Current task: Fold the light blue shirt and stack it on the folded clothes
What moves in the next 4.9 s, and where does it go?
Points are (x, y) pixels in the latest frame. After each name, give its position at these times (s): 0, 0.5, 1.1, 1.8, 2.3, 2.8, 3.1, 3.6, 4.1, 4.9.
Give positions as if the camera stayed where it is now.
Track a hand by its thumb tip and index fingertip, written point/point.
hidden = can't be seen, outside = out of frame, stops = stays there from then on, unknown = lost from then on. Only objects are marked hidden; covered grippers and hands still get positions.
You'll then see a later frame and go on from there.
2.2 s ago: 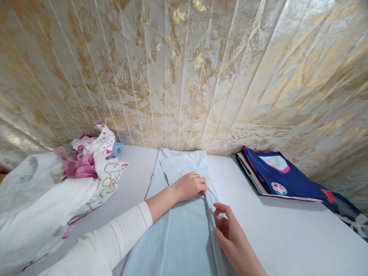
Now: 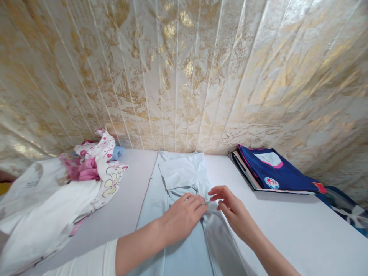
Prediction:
light blue shirt: (179, 213) (178, 209) (177, 208) (184, 197) (178, 191) (175, 193) (177, 193) (177, 193) (174, 193) (177, 199)
left hand: (203, 214)/(207, 209) outside/(223, 240) (209, 273)/(215, 262) (181, 214)/(183, 192) (175, 175)/(176, 165) (205, 232)/(204, 234) (210, 238)/(206, 231) (209, 233)/(208, 233) (197, 221)/(200, 200) (190, 175)/(196, 172)
right hand: (219, 203)/(210, 194) (186, 173)/(187, 165) (184, 163)/(187, 157) (193, 194)/(193, 179) (189, 168)/(191, 159) (221, 222)/(209, 216) (227, 250)/(214, 235) (223, 235)/(211, 228) (219, 233)/(206, 229) (216, 235)/(206, 234)

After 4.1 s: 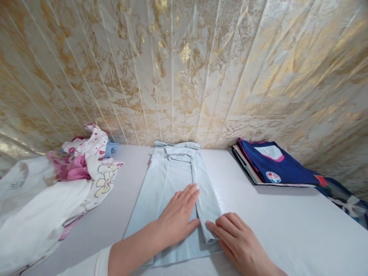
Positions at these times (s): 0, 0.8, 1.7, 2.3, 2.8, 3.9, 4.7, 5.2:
light blue shirt: (173, 190) (175, 196) (175, 198) (175, 192) stops
left hand: (197, 218)/(200, 196) (189, 170)/(195, 167) (190, 173)/(197, 167) (207, 194)/(211, 186) (207, 195)/(211, 185) (203, 188)/(208, 181) (203, 189)/(207, 180) (205, 237)/(210, 241)
right hand: (220, 231)/(207, 227) (217, 234)/(207, 232) (223, 235)/(214, 229) (237, 250)/(229, 245) (237, 239)/(236, 248) (234, 242)/(233, 252) (236, 246)/(234, 253) (238, 244)/(234, 251)

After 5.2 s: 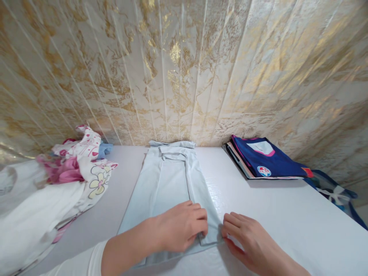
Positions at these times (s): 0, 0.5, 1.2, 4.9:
left hand: (198, 232)/(203, 235) (206, 247)/(207, 247) (209, 259)/(216, 250) unknown
right hand: (230, 236)/(226, 243) (237, 242)/(230, 245) (227, 216)/(217, 216) (194, 147)/(195, 148)

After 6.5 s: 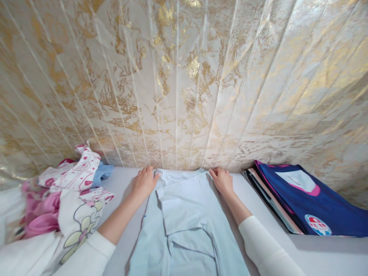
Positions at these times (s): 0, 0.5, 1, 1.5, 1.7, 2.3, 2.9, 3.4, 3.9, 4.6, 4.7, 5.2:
light blue shirt: (184, 234) (189, 232) (187, 235) (188, 239) (186, 239) (188, 239) (189, 239) (189, 240) (188, 241) (186, 236) (187, 234) (187, 232)
left hand: (157, 175)/(156, 171) (165, 163)/(164, 162) (173, 171)/(176, 169) (164, 222)/(179, 214) (167, 229)/(176, 226) (167, 220)/(172, 223) (188, 236)/(195, 228) (207, 219)/(210, 219) (212, 234)/(214, 233) (229, 275)/(220, 233) outside/(220, 234) (251, 255)/(239, 221)
right hand: (210, 171)/(212, 174) (217, 167)/(217, 165) (212, 173)/(210, 168) (200, 206)/(199, 186) (202, 225)/(196, 199) (213, 226)/(195, 204) (215, 225)/(202, 207) (222, 233)/(212, 216) (221, 236)/(211, 214) (220, 202)/(207, 194) (219, 194)/(209, 187) (218, 173)/(218, 175)

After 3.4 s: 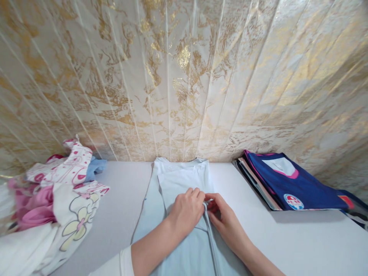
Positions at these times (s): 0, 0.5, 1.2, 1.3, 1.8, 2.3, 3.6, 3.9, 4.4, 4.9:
light blue shirt: (183, 222) (182, 223) (181, 219) (181, 218) (182, 217) (182, 219) (178, 224) (180, 237) (182, 267) (178, 260)
left hand: (199, 203)/(202, 203) (204, 216)/(205, 215) (218, 247)/(212, 215) (218, 248)/(211, 215) (236, 229)/(228, 203) (247, 245)/(234, 208) (160, 176)/(160, 167) (166, 229)/(167, 203) outside (170, 265)/(175, 242)
right hand: (212, 214)/(204, 200) (212, 216)/(203, 199) (211, 188)/(200, 182) (211, 182)/(202, 176) (211, 163)/(210, 165) (203, 163)/(204, 163) (184, 194)/(190, 178) (185, 193)/(190, 178) (185, 252)/(175, 222) (183, 233)/(168, 227)

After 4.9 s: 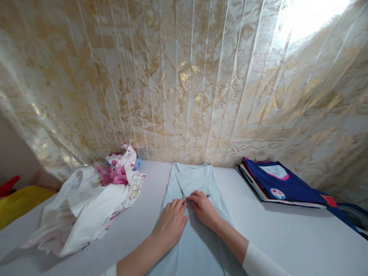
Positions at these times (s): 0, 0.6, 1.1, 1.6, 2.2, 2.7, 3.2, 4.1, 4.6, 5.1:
light blue shirt: (192, 215) (194, 216) (194, 209) (192, 206) (191, 206) (192, 207) (192, 207) (193, 205) (193, 203) (193, 209)
left hand: (188, 213)/(190, 205) (187, 216)/(187, 200) (185, 181)/(184, 173) (182, 197)/(184, 185) (185, 210)/(183, 194) (208, 255)/(214, 251) (221, 247)/(222, 248) (215, 241)/(218, 240) (219, 225)/(219, 222) (205, 190)/(213, 182)
right hand: (195, 201)/(185, 198) (205, 220)/(205, 200) (203, 182)/(204, 174) (200, 224)/(200, 203) (203, 228)/(203, 207) (235, 263)/(220, 250) (233, 241)/(233, 249) (240, 244)/(230, 242) (242, 252)/(230, 249) (239, 255)/(231, 255)

